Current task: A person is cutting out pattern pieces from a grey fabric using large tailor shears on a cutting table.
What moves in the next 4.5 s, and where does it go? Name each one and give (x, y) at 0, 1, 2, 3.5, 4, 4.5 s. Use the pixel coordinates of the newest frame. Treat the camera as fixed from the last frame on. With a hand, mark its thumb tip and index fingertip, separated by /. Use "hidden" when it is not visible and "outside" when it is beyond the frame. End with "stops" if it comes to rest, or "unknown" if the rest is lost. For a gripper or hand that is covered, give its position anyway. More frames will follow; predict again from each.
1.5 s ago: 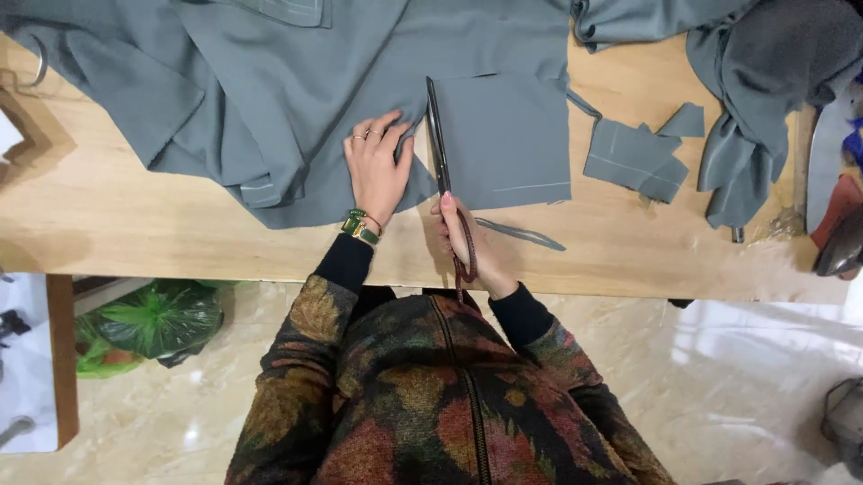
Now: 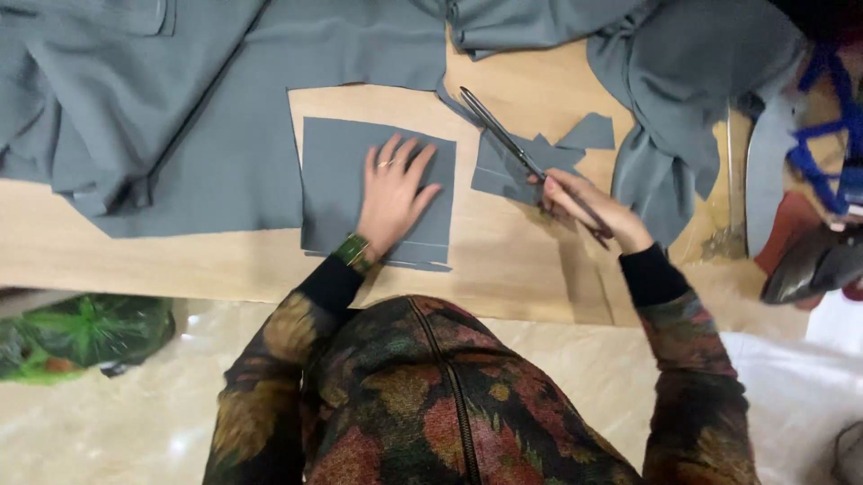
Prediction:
large tailor shears: (534, 168) (535, 104) (577, 135) (530, 316) (539, 316) (508, 269)
square grey fabric panel with chalk line: (376, 186) (371, 183) (452, 175) (444, 163) (438, 207) (434, 203)
left hand: (442, 185)/(434, 145) (478, 163)/(465, 128) (512, 198)/(503, 159) (446, 219)/(447, 191) (505, 268)/(505, 203) (491, 224)/(497, 195)
right hand: (541, 173)/(536, 203) (546, 131)/(543, 113) (564, 172)/(593, 150) (569, 331)/(522, 343) (577, 343)/(517, 354) (523, 288)/(486, 285)

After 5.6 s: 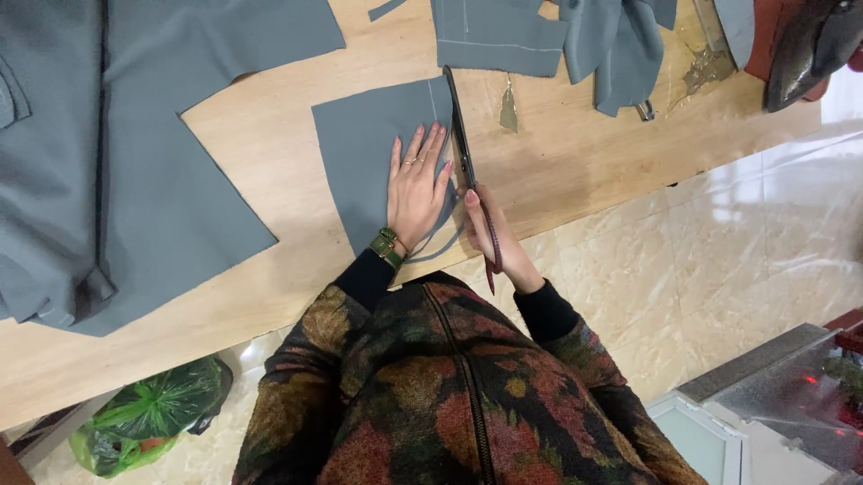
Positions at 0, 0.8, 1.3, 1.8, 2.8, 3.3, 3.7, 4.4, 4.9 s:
large tailor shears: (469, 181) (527, 195) (520, 207) (500, 201) (509, 242) (463, 240) (456, 238) (460, 209) (436, 203)
square grey fabric panel with chalk line: (386, 162) (383, 145) (368, 127) (366, 129) (383, 132) (379, 137) (380, 139) (380, 141) (371, 138)
long thin grey fabric strip: (426, 256) (426, 256) (426, 256) (396, 256) (176, 225) stops
left hand: (451, 163)/(446, 127) (454, 201)/(452, 148) (418, 183)/(400, 135) (426, 248)/(424, 240) (356, 182)/(350, 157) (367, 237)/(374, 228) (373, 216)/(381, 217) stops
right hand: (472, 189)/(455, 196) (533, 202)/(505, 206) (541, 223)/(513, 229) (527, 214)/(496, 220) (548, 229)/(530, 266) (492, 234)/(457, 255) (481, 236)/(457, 253) (467, 223)/(484, 221) (448, 211)/(465, 210)

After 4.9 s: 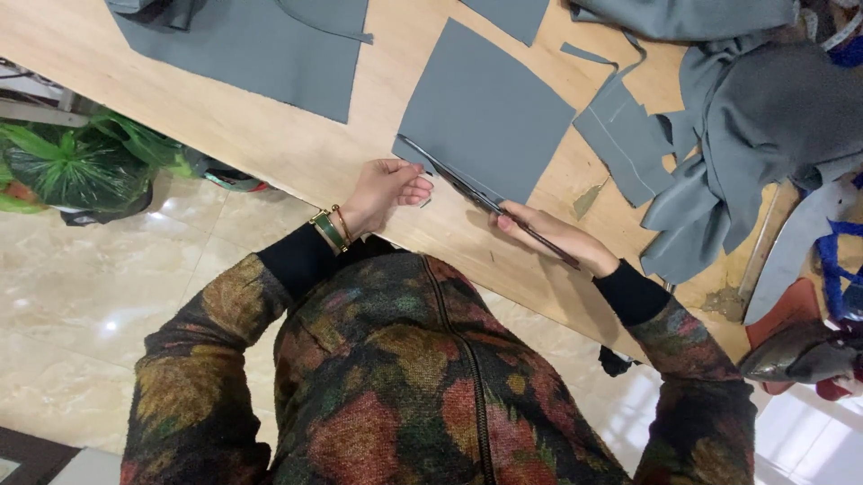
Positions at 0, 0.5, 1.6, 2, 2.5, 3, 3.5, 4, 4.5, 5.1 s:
large tailor shears: (485, 203) (484, 199) (541, 251) (511, 293) (510, 309) (492, 314) (510, 312) (515, 275) (507, 272) (501, 253)
square grey fabric panel with chalk line: (484, 115) (483, 114) (484, 120) (504, 120) (510, 169) (477, 139) (474, 133) stops
small rectangular grey fabric offcut: (410, 155) (408, 154) (303, 119) stops
left hand: (423, 167)/(425, 174) (420, 165)/(423, 174) (455, 167)/(471, 148) (490, 160)/(513, 127) (496, 245)/(518, 227) (496, 197)/(513, 151) (497, 225)/(501, 214) (501, 216)/(501, 214) (494, 214)/(500, 214) (491, 209)/(497, 208)
right hand: (492, 216)/(497, 230) (484, 210)/(513, 230) (539, 273)/(512, 266) (492, 306)/(494, 295) (496, 326)/(487, 309) (495, 339)/(473, 309) (527, 334)/(486, 320) (509, 290)/(493, 281) (503, 288)/(483, 299) (499, 264)/(474, 274)

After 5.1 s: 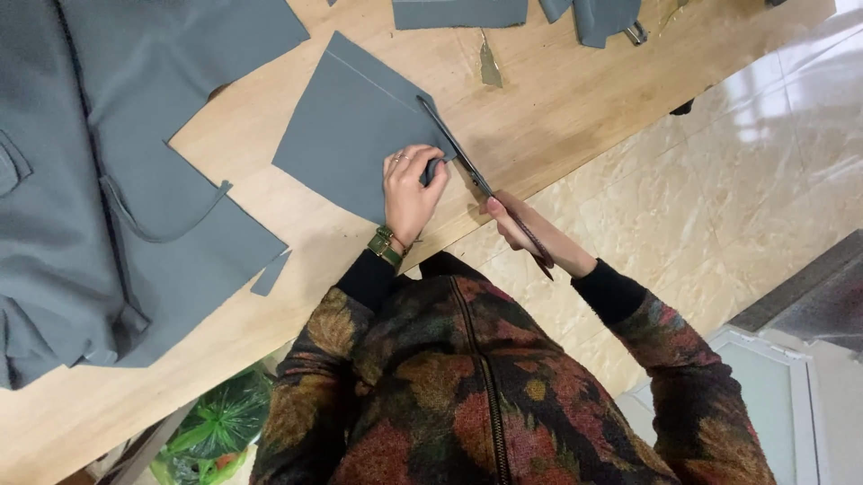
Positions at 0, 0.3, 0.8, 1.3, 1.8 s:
large tailor shears: (481, 185) (469, 186) (452, 193) (442, 195) (437, 200)
right hand: (488, 196)/(484, 217) (480, 196)/(473, 224) (457, 197)/(442, 218) (450, 197)/(431, 225) (447, 197)/(424, 229)

